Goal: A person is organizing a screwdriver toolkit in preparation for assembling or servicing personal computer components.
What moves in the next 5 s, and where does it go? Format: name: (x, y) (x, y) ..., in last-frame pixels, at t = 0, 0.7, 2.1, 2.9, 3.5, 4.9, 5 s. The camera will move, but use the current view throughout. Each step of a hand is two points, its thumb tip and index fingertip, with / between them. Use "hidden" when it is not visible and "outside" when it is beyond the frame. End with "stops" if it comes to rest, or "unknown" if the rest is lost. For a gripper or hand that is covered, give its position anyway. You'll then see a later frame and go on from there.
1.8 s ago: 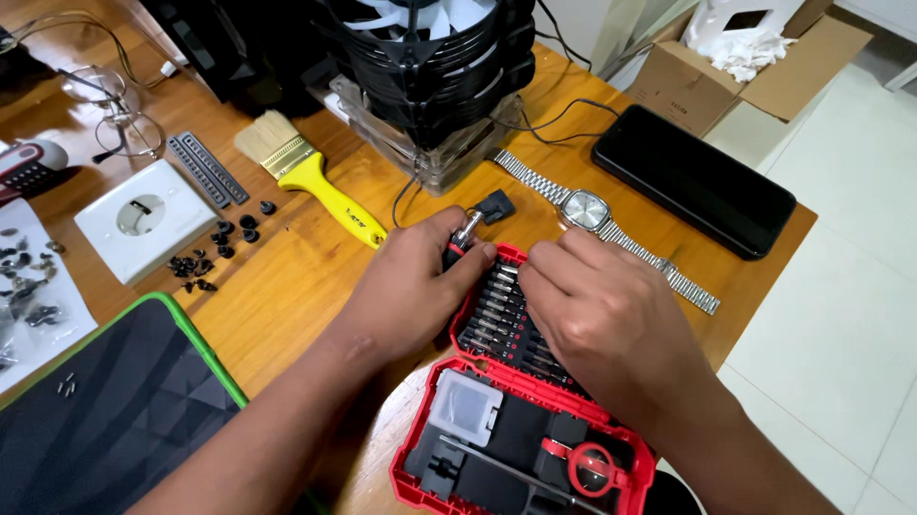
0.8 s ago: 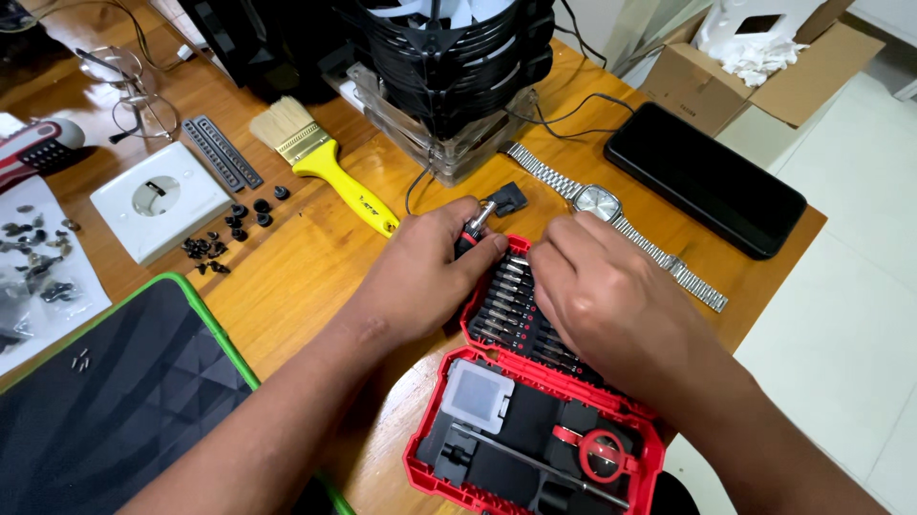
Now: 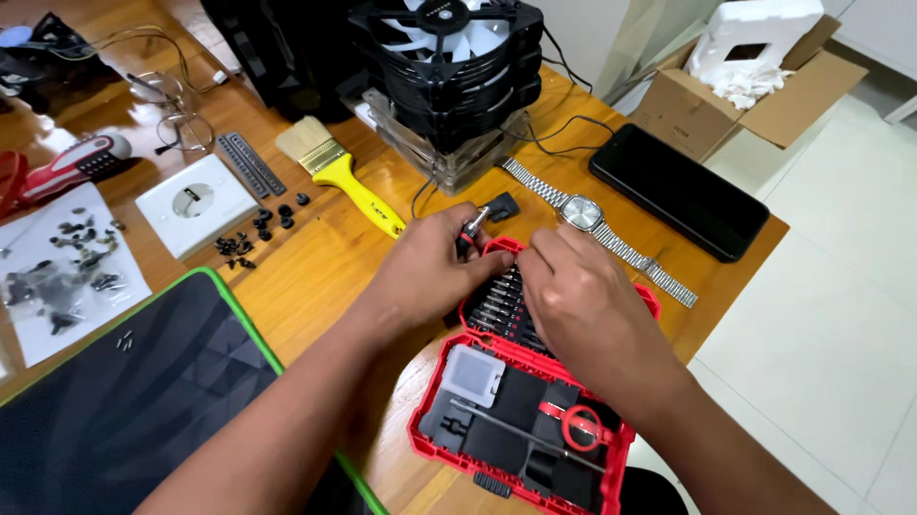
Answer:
red screwdriver bit case: (533, 360) (533, 360) (533, 360) (533, 360) (541, 374) (505, 394) (503, 397)
red and black screwdriver handle: (467, 237) (465, 234) (464, 229) (520, 244) (790, 360) (672, 303) (652, 304)
left hand: (509, 255)/(477, 257) (507, 253)/(477, 252) (499, 260)/(482, 248) (504, 141)/(544, 181) (533, 277)/(526, 292) (537, 290)/(520, 308) (541, 303)/(523, 315)
right hand: (525, 262)/(532, 287) (542, 291)/(524, 267) (527, 271)/(534, 260) (548, 303)/(541, 247) (767, 399)/(754, 362) (669, 343)/(657, 312) (652, 336)/(642, 317)

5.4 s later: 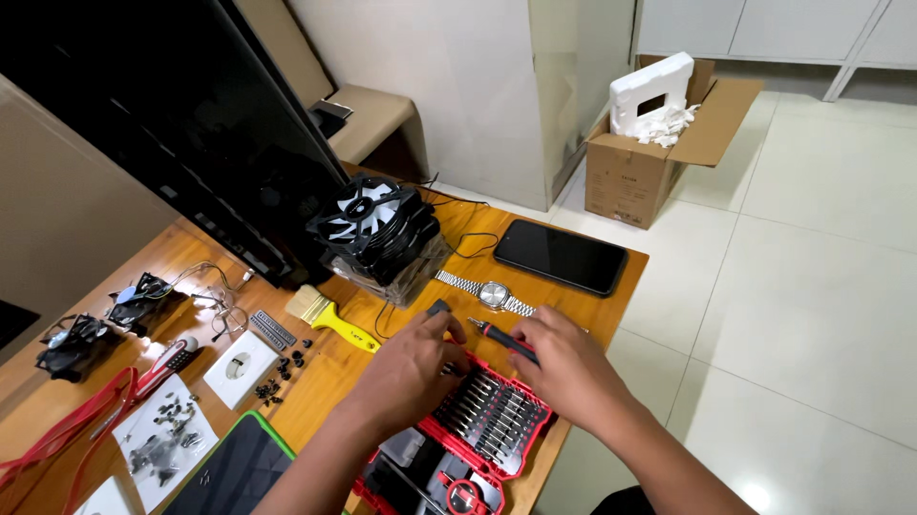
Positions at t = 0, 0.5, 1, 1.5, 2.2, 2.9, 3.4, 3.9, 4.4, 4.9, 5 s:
red screwdriver bit case: (453, 443) (450, 444) (454, 444) (454, 445) (456, 442) (450, 442) (451, 440) (458, 443) (460, 438) (478, 429) (478, 427)
red and black screwdriver handle: (509, 342) hidden hidden hidden hidden hidden hidden hidden (529, 362) stops
left hand: (457, 377)/(461, 376) (459, 380)/(457, 373) (441, 388)/(453, 380) (455, 378)/(450, 382) (450, 372)/(455, 372) (462, 371)/(451, 386) (455, 372)/(460, 376) (448, 381)/(446, 375) (437, 382)/(447, 367) (435, 390)/(442, 374) (434, 391)/(444, 373)
right hand: (509, 357)/(514, 342) (476, 362)/(472, 367) (474, 371)/(481, 382) (472, 374)/(474, 381) (484, 367)/(482, 368) (479, 368)/(486, 371) (473, 372)/(483, 381) (473, 359)/(481, 367) (442, 363)/(454, 368) (453, 354)/(458, 360) (451, 357)/(459, 364)

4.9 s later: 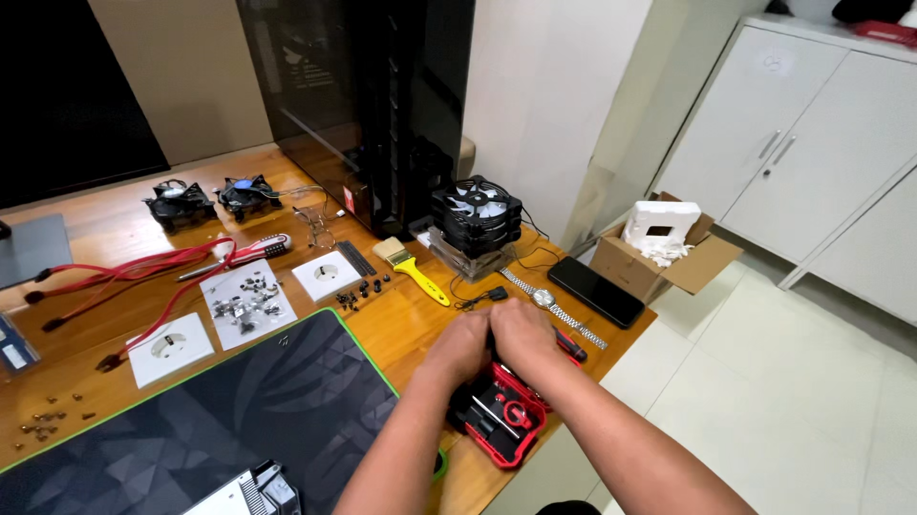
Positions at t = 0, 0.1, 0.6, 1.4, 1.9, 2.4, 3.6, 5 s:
small silver screwdriver bit: hidden hidden hidden (519, 315) (517, 306) hidden (531, 328) (487, 328)
left hand: (487, 342)/(495, 333) (485, 344)/(495, 334) (477, 338)/(497, 333) (516, 319)/(513, 317) (519, 316)/(511, 314) (544, 342)/(535, 331) (506, 333)/(509, 330) (471, 356)/(469, 330)
right hand: (509, 322)/(506, 330) (508, 323)/(507, 332) (514, 327)/(517, 338) (518, 319)/(515, 318) (522, 308)/(519, 304) (552, 312)/(551, 312) (536, 327)/(536, 322) (494, 330)/(495, 326)

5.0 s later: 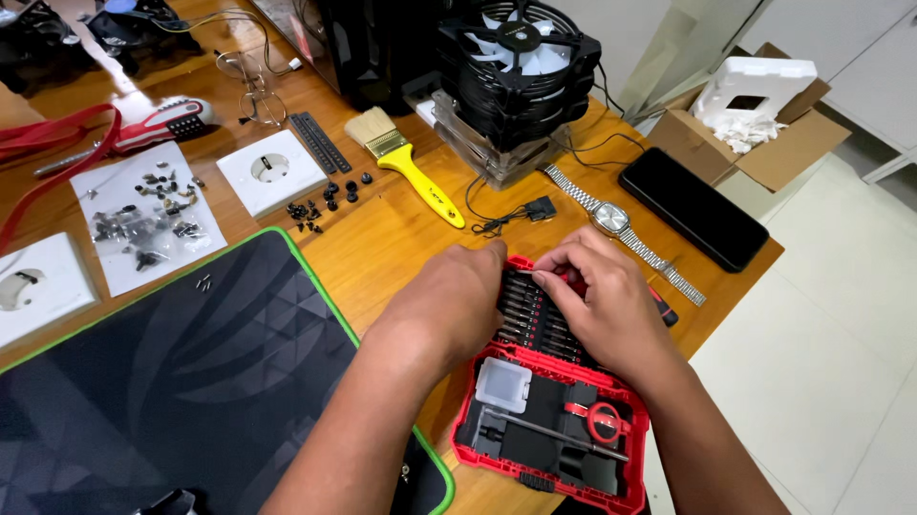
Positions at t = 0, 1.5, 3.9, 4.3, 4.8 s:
red screwdriver bit case: (556, 369) (562, 365) (159, 511) outside outside
small silver screwdriver bit: (527, 272) (542, 267) hidden outside outside
left hand: (498, 318)/(496, 271) (714, 514)/(543, 334) outside outside outside
right hand: (538, 277)/(540, 270) (553, 260)/(556, 265) (194, 499)/(192, 460) outside outside

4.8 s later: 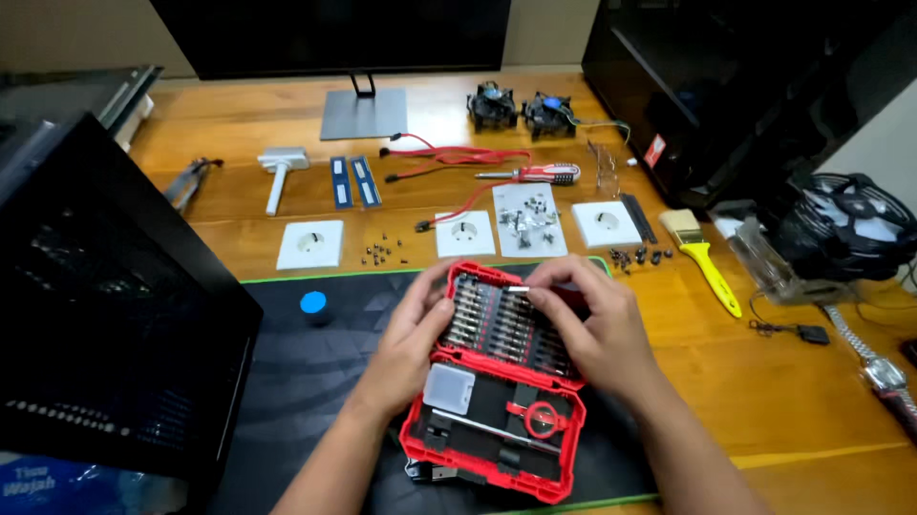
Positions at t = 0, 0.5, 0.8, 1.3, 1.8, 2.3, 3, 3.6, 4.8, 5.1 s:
red screwdriver bit case: (504, 372) (509, 375) (515, 378) (523, 382) (530, 390) (538, 386) (539, 389) (537, 390) (547, 393) (551, 400)
small silver screwdriver bit: (519, 289) (522, 295) (522, 300) (524, 299) (526, 304) (535, 302) (545, 299) (540, 301) (518, 313) (515, 313)
left hand: (445, 297)/(453, 255) (447, 310)/(459, 266) (456, 312)/(467, 265) (463, 319)/(475, 264) (462, 316)/(477, 264) (471, 315)/(481, 270) (472, 314)/(478, 274) (468, 312)/(478, 278) (481, 322)/(489, 283) (490, 328)/(496, 288)
right hand: (533, 287)/(534, 283) (536, 295)/(538, 294) (536, 301)/(539, 298) (539, 301)/(540, 299) (543, 308)/(545, 305) (552, 307)/(556, 307) (569, 300)/(569, 300) (560, 300)/(563, 300) (537, 319)/(538, 314) (534, 317)/(538, 312)

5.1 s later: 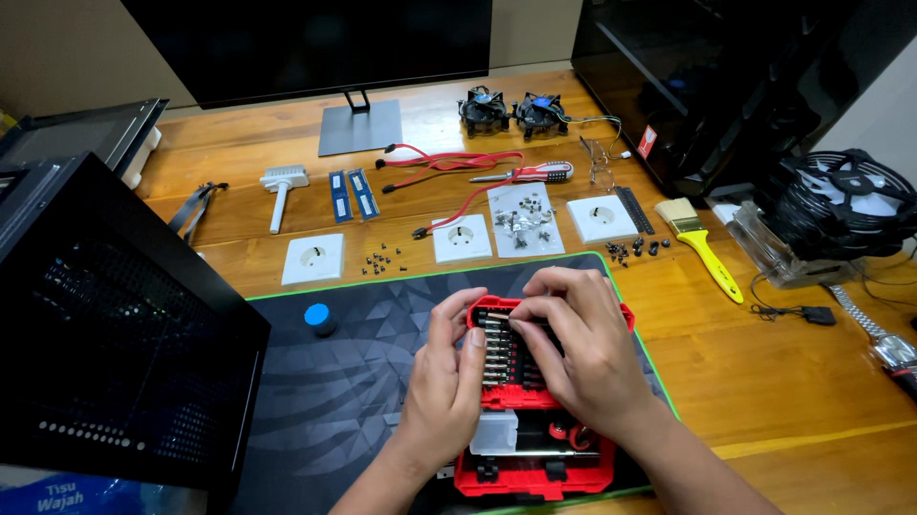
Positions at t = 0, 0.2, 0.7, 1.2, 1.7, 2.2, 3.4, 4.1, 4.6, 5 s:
left hand: (476, 332)/(482, 293) (478, 333)/(483, 293) (477, 333)/(484, 293) (479, 334)/(488, 292) (483, 333)/(489, 300) (478, 330)/(483, 311) (486, 336)/(488, 312) (490, 331)/(503, 333) (490, 333)/(499, 336) (498, 339)/(499, 334)
right hand: (517, 319)/(521, 313) (516, 319)/(518, 313) (519, 318)/(518, 315) (520, 319)/(519, 317) (516, 324)/(519, 324) (508, 331)/(512, 328) (516, 331)/(521, 333) stops

